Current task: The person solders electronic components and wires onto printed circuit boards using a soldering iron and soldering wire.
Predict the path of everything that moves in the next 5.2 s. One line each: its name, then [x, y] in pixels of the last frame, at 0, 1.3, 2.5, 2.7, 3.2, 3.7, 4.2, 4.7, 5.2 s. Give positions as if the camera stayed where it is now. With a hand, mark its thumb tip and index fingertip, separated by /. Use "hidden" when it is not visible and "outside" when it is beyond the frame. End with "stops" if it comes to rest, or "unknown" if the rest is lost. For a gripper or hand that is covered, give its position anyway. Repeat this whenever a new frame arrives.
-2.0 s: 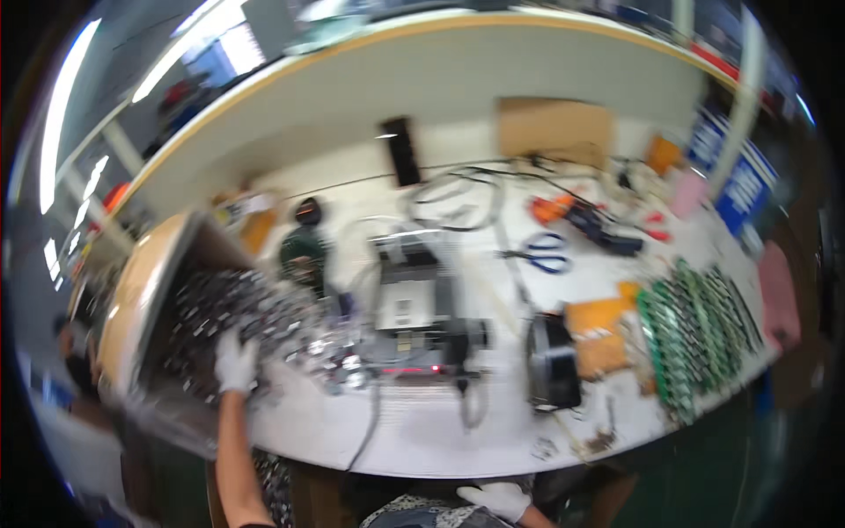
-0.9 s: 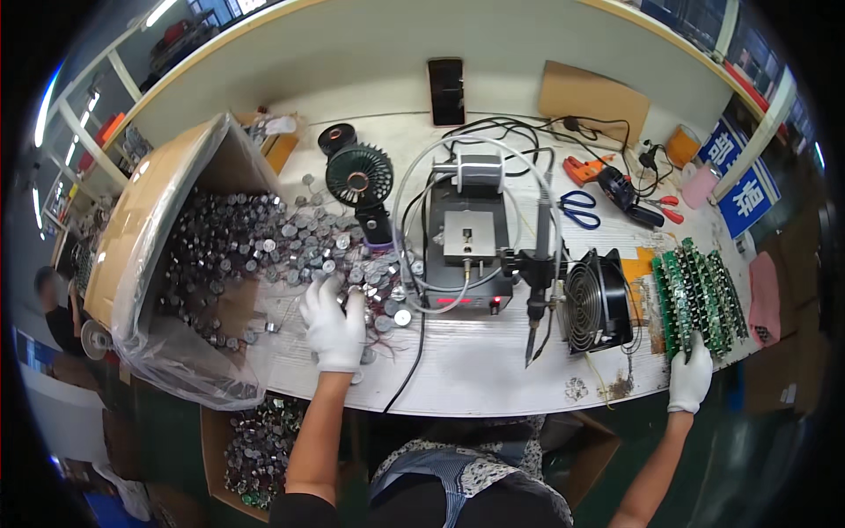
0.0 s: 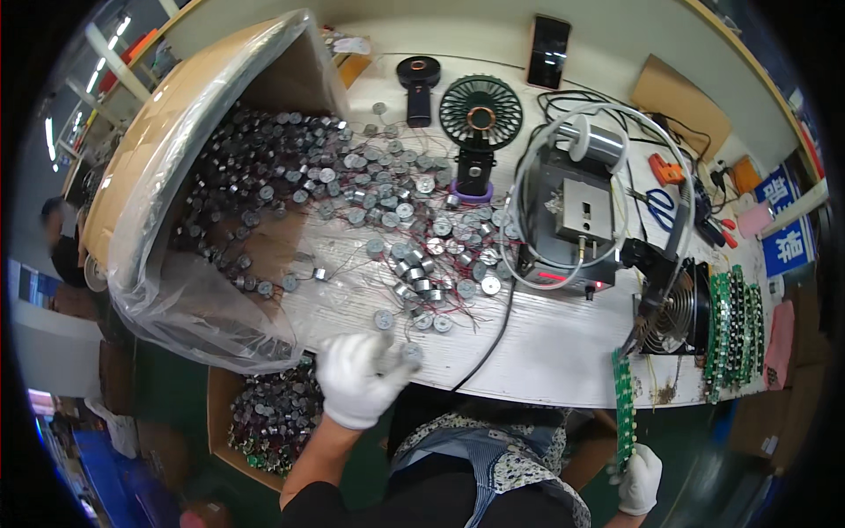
long green circuit board strip: [625, 412] [621, 343] [613, 364] [610, 366] [585, 346] [575, 352] [574, 358] [589, 356] [585, 313]
small silver motor with wires: [411, 354] hidden [520, 349] [524, 348] [531, 346] [538, 344] hidden hidden hidden
left hand: [415, 356]/[388, 339] [549, 433]/[583, 384] [529, 348]/[528, 344] [537, 367]/[538, 362] [552, 382]/[550, 374] [563, 380]/[564, 377] [564, 383]/[558, 378] [556, 376]/[558, 374] [562, 373]/[557, 371]
right hand: [631, 456]/[618, 451] [573, 416]/[573, 407] [635, 403]/[655, 384] [626, 403]/[643, 380] [599, 383]/[616, 358] [582, 400]/[594, 380] [583, 408]/[600, 385] [601, 411]/[606, 391] [588, 382]/[600, 360]

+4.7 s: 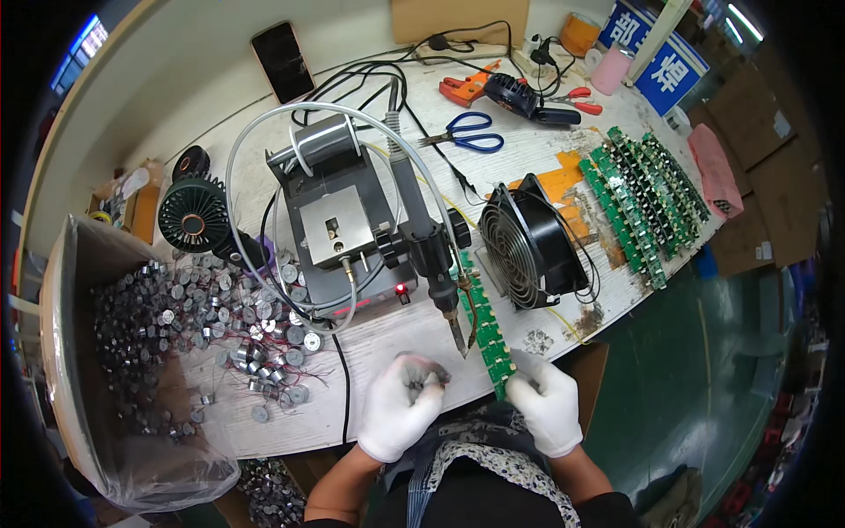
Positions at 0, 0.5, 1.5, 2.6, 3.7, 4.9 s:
long green circuit board strip: [483, 323] [449, 288] [456, 271] [467, 267] stops
left hand: [432, 382]/[434, 377] [438, 375]/[434, 374] [441, 370]/[441, 356] [445, 364]/[439, 352] [443, 367]/[439, 361] [442, 367]/[441, 364]
right hand: [514, 382]/[511, 355] [474, 368]/[480, 334] [476, 367]/[478, 328] [476, 364]/[482, 325] [477, 368]/[479, 327] [479, 367]/[478, 332]

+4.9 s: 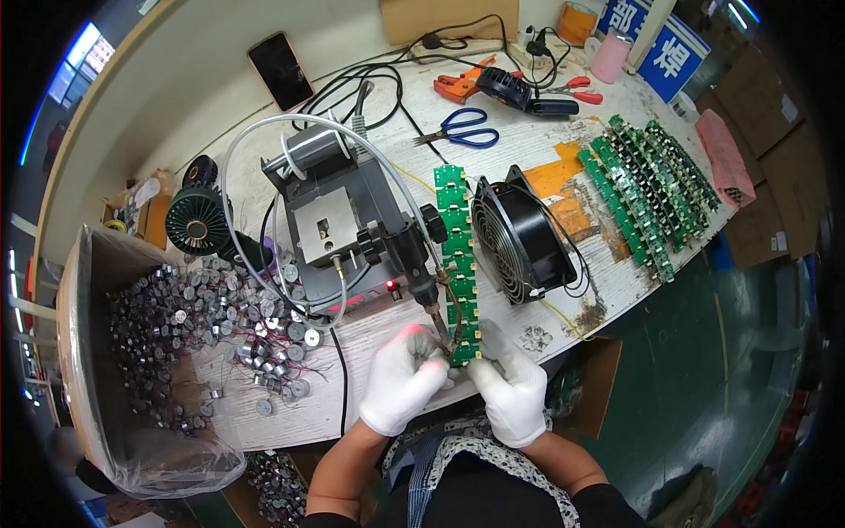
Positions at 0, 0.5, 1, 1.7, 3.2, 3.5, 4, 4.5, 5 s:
long green circuit board strip: [458, 265] [453, 273] [461, 287] [451, 314] [438, 317] [449, 314] [453, 312] [457, 307] [464, 308]
small silver motor with wires: hidden hidden hidden [328, 377] [447, 385] [394, 369] [384, 366] stops
left hand: [437, 362]/[437, 359] [440, 362]/[439, 355] [452, 379]/[449, 376] [332, 386]/[321, 375] [439, 422]/[454, 410] [388, 401]/[402, 384] [432, 401]/[432, 387] [438, 395]/[439, 380] [441, 377]/[434, 371]
right hand: [475, 362]/[474, 327] [475, 362]/[477, 324] [471, 366]/[480, 316] [472, 377]/[472, 342] [448, 398]/[445, 383] [454, 392]/[452, 383] [459, 389]/[456, 381] [459, 390]/[459, 378] [466, 391]/[470, 361]

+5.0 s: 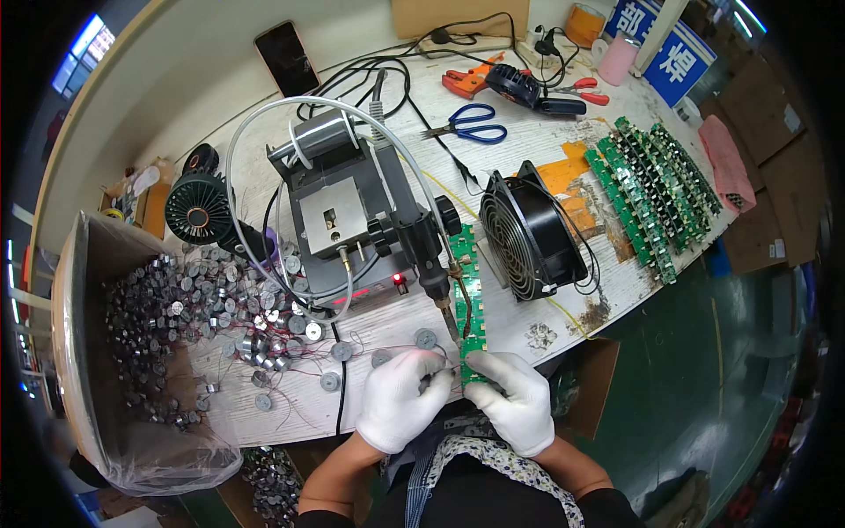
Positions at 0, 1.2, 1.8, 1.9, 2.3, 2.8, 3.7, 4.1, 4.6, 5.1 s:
long green circuit board strip: [469, 304] [465, 291] [460, 270] [460, 268] [462, 267] [468, 268] [464, 271] [466, 272] [460, 291] [462, 308]
small silver motor with wires: [382, 358] hidden hidden hidden hidden hidden hidden hidden hidden [400, 350]
left hand: [445, 374]/[437, 368] [447, 365]/[443, 361] [443, 355]/[440, 359] [442, 353]/[439, 357] [444, 349]/[439, 353] [447, 347]/[441, 353] [447, 359]/[441, 357] [446, 358]/[440, 357] [445, 363]/[440, 367] [347, 358]/[337, 344]
right hand: [470, 388]/[474, 358] [474, 383]/[495, 333] [467, 369]/[488, 312] [466, 367]/[485, 309] [466, 366]/[485, 310] [465, 366]/[489, 310] [465, 373]/[484, 318] [466, 376]/[486, 321] [467, 377]/[482, 321] [469, 383]/[483, 331]

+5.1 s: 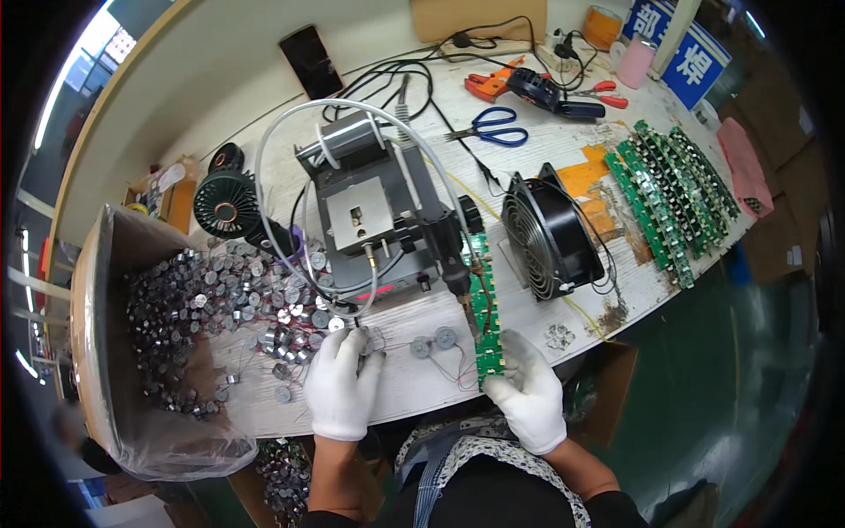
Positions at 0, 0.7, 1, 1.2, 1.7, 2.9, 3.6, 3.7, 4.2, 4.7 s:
long green circuit board strip: [483, 308] [474, 310] [472, 313] [475, 313] [477, 310] [482, 308] [481, 291] stops
small silver motor with wires: [374, 343] [455, 389] [456, 392] [439, 390] hidden hidden hidden hidden hidden hidden
left hand: [369, 353]/[360, 339] [471, 394]/[428, 340] [465, 403]/[440, 349] [451, 397]/[430, 346] [421, 371]/[424, 360] [463, 369]/[455, 364] [468, 365]/[464, 360] [466, 362]/[461, 359] stops
right hand: [488, 382]/[503, 331] [478, 394]/[476, 370] [478, 394]/[473, 378] [482, 392]/[480, 382] [479, 391]/[480, 378] [487, 387]/[493, 353] [489, 379]/[503, 331] stops

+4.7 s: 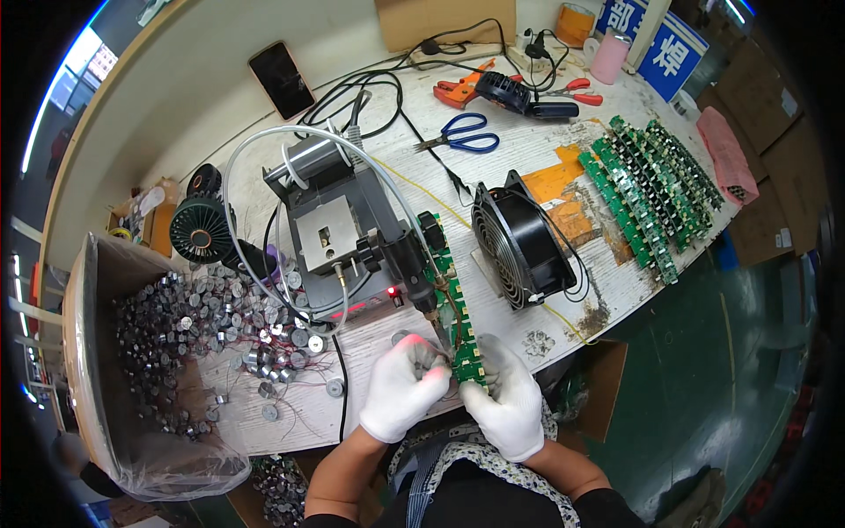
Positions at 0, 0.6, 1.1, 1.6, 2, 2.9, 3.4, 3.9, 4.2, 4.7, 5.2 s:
long green circuit board strip: [454, 301] [452, 322] [452, 302] [455, 302] [454, 318] [459, 306] [460, 298] [469, 324] [461, 322] [460, 320] [454, 321]
small silver motor with wires: [334, 388] [334, 388] [334, 388] [334, 388] [334, 388] [334, 388] [334, 388] [313, 396] hidden hidden hidden
left hand: [444, 370]/[437, 365] [442, 376]/[432, 384] [441, 372]/[439, 375] [444, 369]/[446, 370] [443, 372]/[440, 375] [444, 371]/[443, 370] [448, 375]/[448, 376] [332, 380]/[324, 376] [356, 397]/[352, 383] [357, 403]/[353, 387] [443, 430]/[451, 418]
right hand: [465, 388]/[478, 337] [465, 392]/[460, 352] [467, 388]/[474, 340] [468, 387]/[468, 348] [469, 391]/[471, 342] [469, 396]/[482, 338] [466, 390]/[477, 330] [479, 391]/[480, 354] [472, 395]/[463, 383] [470, 397]/[462, 383] [459, 405]/[457, 390]

